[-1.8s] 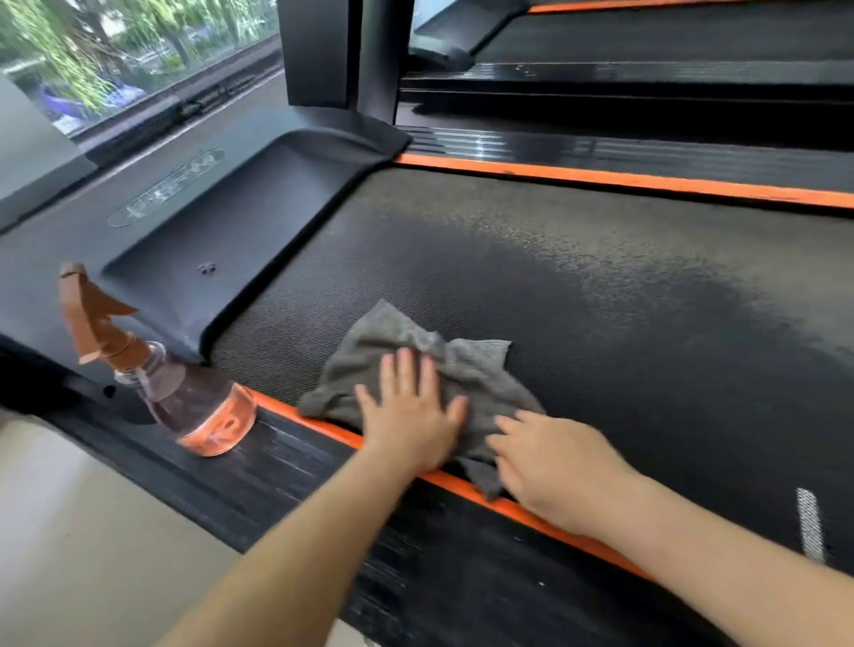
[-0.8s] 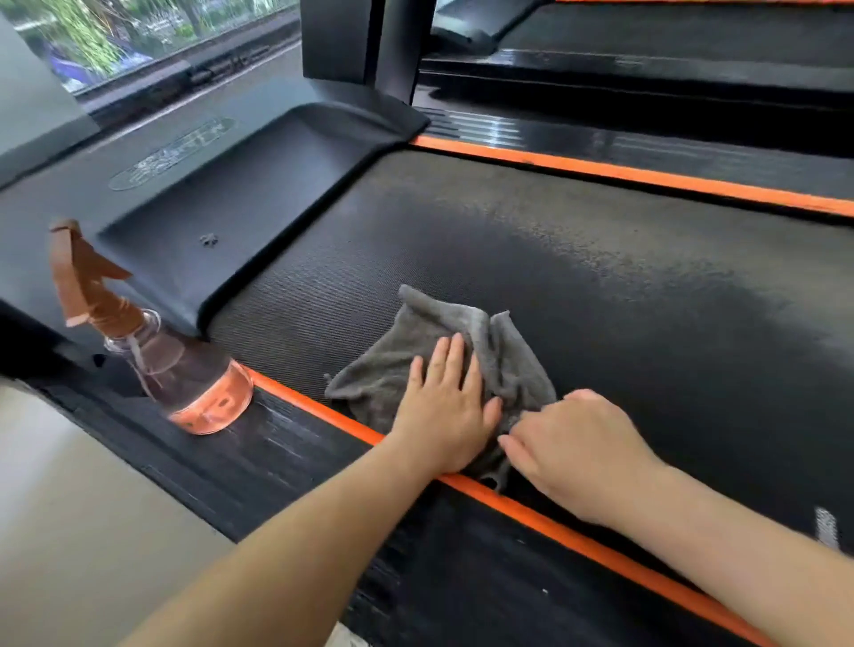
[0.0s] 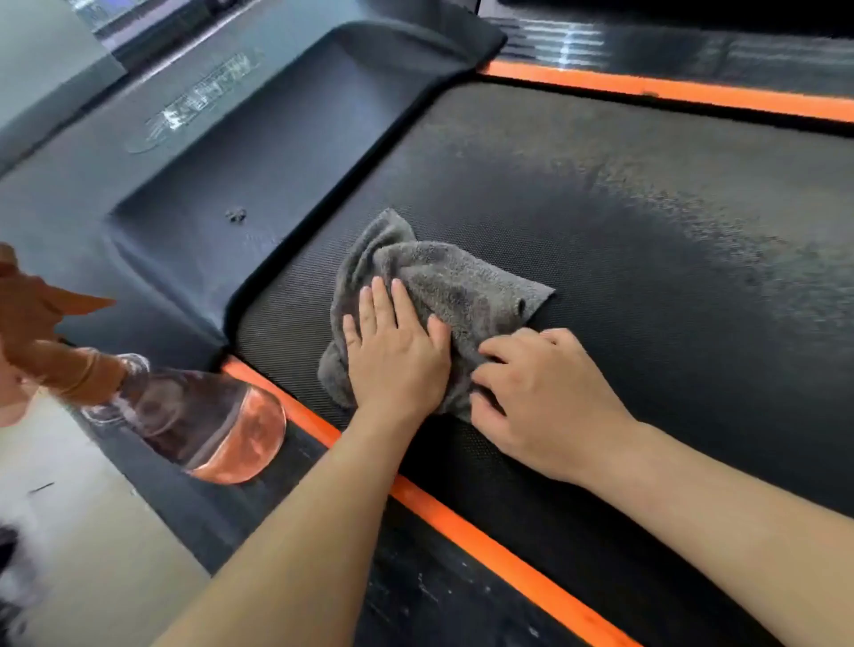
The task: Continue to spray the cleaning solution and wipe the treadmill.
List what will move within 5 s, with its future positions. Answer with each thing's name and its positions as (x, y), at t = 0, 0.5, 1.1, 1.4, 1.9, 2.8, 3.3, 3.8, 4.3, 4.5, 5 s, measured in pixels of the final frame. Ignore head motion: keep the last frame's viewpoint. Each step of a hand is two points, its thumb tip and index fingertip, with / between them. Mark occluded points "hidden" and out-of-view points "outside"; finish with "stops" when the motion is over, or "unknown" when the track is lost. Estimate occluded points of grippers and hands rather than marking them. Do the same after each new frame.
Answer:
gray cleaning cloth: (424, 317) (398, 320) (511, 136) (508, 121) (582, 170) (582, 179) (730, 282) (599, 334) (395, 272) (405, 283) (563, 342)
left hand: (429, 312)/(389, 276) (395, 311)/(348, 301) (522, 119)/(511, 90) (513, 101)/(497, 77) (613, 168)/(589, 135) (589, 176)/(569, 145) (703, 292)/(690, 247) (603, 348)/(565, 300) (369, 262)/(341, 231) (410, 271)/(377, 239) (532, 391)/(505, 348)
right hand: (479, 397)/(496, 408) (428, 348)/(403, 316) (520, 146)/(522, 102) (516, 129)/(516, 87) (614, 203)/(636, 167) (600, 206)/(618, 172) (727, 310)/(755, 282) (640, 393)/(645, 348) (389, 304)/(401, 267) (437, 320)/(448, 278) (579, 385)/(566, 338)

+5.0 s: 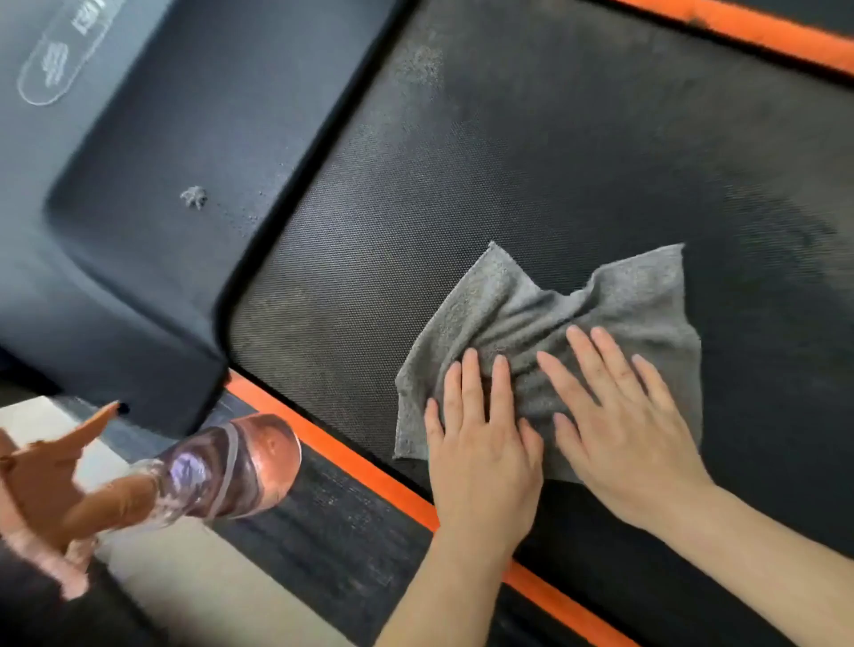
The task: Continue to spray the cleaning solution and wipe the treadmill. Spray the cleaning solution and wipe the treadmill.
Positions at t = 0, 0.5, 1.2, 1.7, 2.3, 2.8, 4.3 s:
gray cleaning cloth: (554, 367) (451, 381) (356, 369) (382, 383) (550, 339) (614, 348) outside
clear spray bottle with orange trigger: (180, 480) (180, 480) (180, 480) (213, 419) (607, 352) (814, 456) outside
left hand: (521, 420)/(497, 365) (410, 399)/(370, 361) (300, 508)/(312, 492) (229, 409)/(220, 379) (652, 325)/(601, 323) (768, 419)/(745, 343) outside
right hand: (564, 415)/(557, 357) (475, 421)/(456, 371) (320, 449)/(315, 404) (445, 446)/(425, 397) (627, 377)/(634, 258) outside outside

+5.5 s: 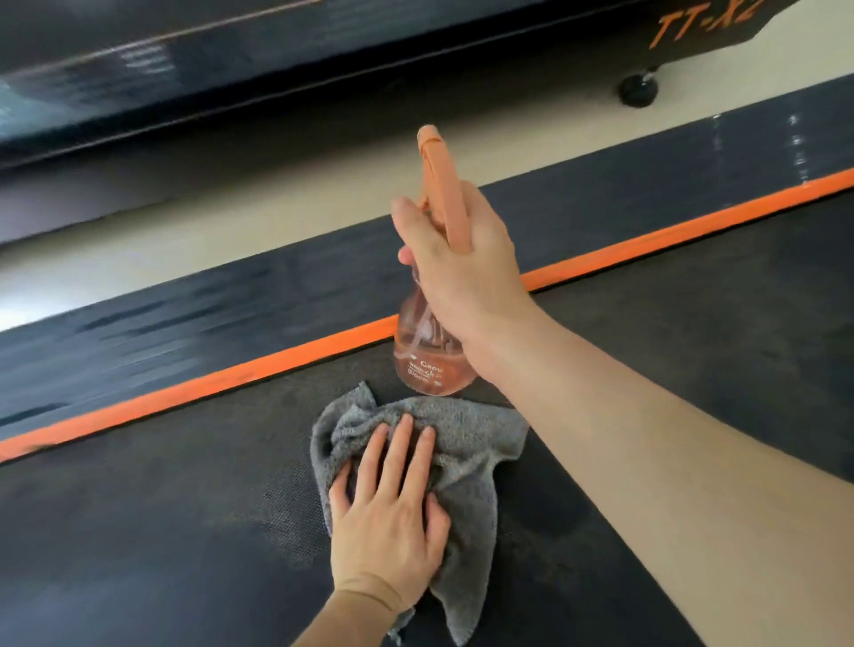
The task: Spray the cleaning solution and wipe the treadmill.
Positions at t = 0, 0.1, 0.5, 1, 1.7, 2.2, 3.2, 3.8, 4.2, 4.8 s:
gray cleaning cloth: (416, 480) (416, 477) (414, 476) (409, 482) (395, 497) (134, 556) (48, 558) outside (221, 605) outside
clear spray bottle with orange trigger: (435, 287) (412, 272) (348, 218) (365, 241) stops
left hand: (431, 502)/(424, 434) (431, 503)/(424, 432) (431, 508)/(425, 435) (430, 498)/(421, 431) (427, 484)/(419, 423) (154, 553)/(169, 488) (75, 542)/(78, 476) (100, 535)/(82, 476) (353, 632)/(361, 553) (230, 622)/(192, 561)
right hand: (395, 191)/(402, 205) (358, 162)/(362, 167) (287, 188)/(296, 147) (396, 331)/(397, 266) (437, 517)/(455, 451) (167, 594)/(175, 512) (65, 536)/(109, 461) (106, 549)/(115, 477) (407, 581)/(428, 502) (340, 589)/(339, 496)

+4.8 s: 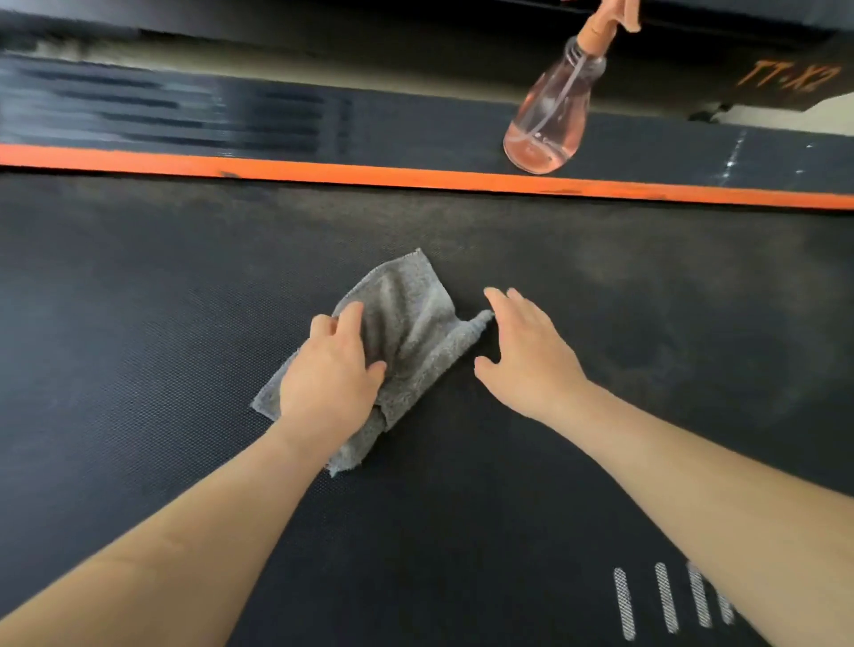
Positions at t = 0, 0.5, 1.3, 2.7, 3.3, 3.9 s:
gray cleaning cloth: (376, 354) (487, 435) (710, 526) (798, 435) (633, 347) (665, 352)
left hand: (379, 354)/(355, 303) (451, 360)/(456, 359) (748, 419)/(755, 368) (800, 455)/(803, 411) (660, 353)/(630, 309) (662, 366)/(645, 327)
right hand: (472, 354)/(484, 291) (549, 461)/(596, 483) (761, 532)/(773, 522) (809, 449)/(809, 422) (663, 355)/(662, 317) (682, 362)/(679, 327)

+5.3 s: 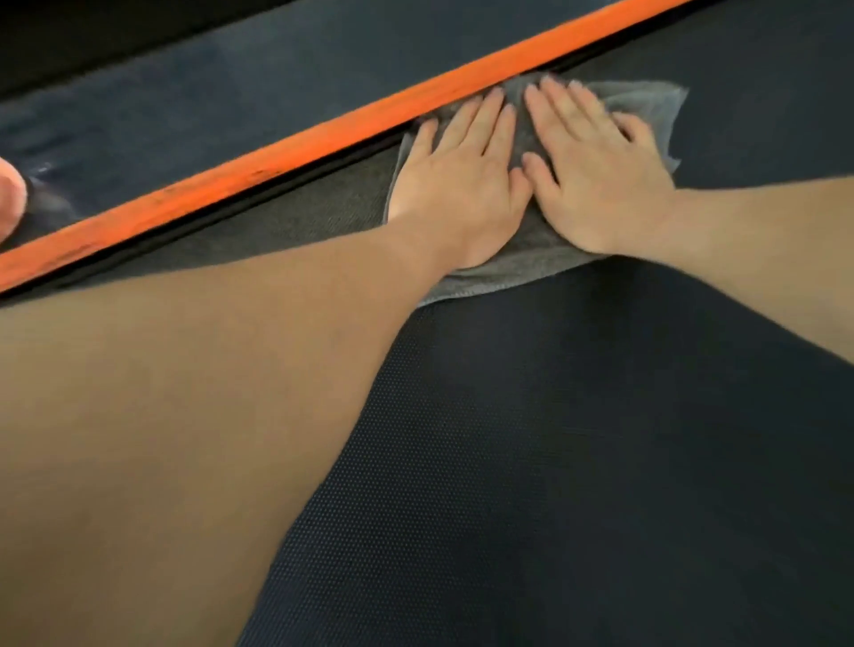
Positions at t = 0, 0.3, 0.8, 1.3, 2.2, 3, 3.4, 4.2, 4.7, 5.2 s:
gray cleaning cloth: (527, 187) (486, 225) (27, 425) (256, 351) outside outside outside outside outside outside
left hand: (518, 164)/(504, 105) (459, 231)/(449, 168) outside (241, 374)/(212, 296) outside outside outside outside outside outside
right hand: (528, 154)/(539, 91) (477, 215)/(498, 155) outside (242, 348)/(269, 266) outside outside outside outside outside outside

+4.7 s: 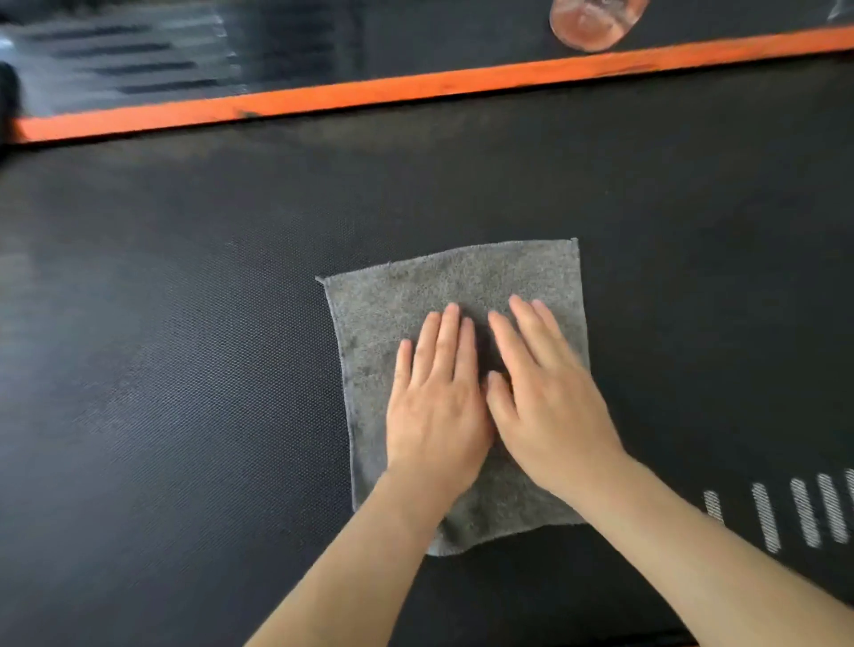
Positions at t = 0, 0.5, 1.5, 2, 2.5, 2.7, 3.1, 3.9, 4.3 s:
gray cleaning cloth: (467, 394) (379, 237) (623, 328) (319, 406) (579, 418) (491, 351) (300, 232) (329, 229) (552, 186)
left hand: (478, 386)/(460, 337) (377, 195)/(374, 143) (636, 331)/(630, 276) (334, 413)/(316, 354) (590, 419)/(593, 359) (501, 332)/(507, 280) (291, 203)/(291, 155) (339, 199)/(308, 156) (599, 158)/(562, 114)
right hand: (512, 378)/(512, 322) (393, 198)/(401, 147) (648, 316)/(661, 270) (343, 396)/(347, 336) (606, 398)/(635, 356) (514, 309)/(547, 262) (307, 182)/(325, 133) (344, 180)/(336, 137) (593, 145)/(589, 100)

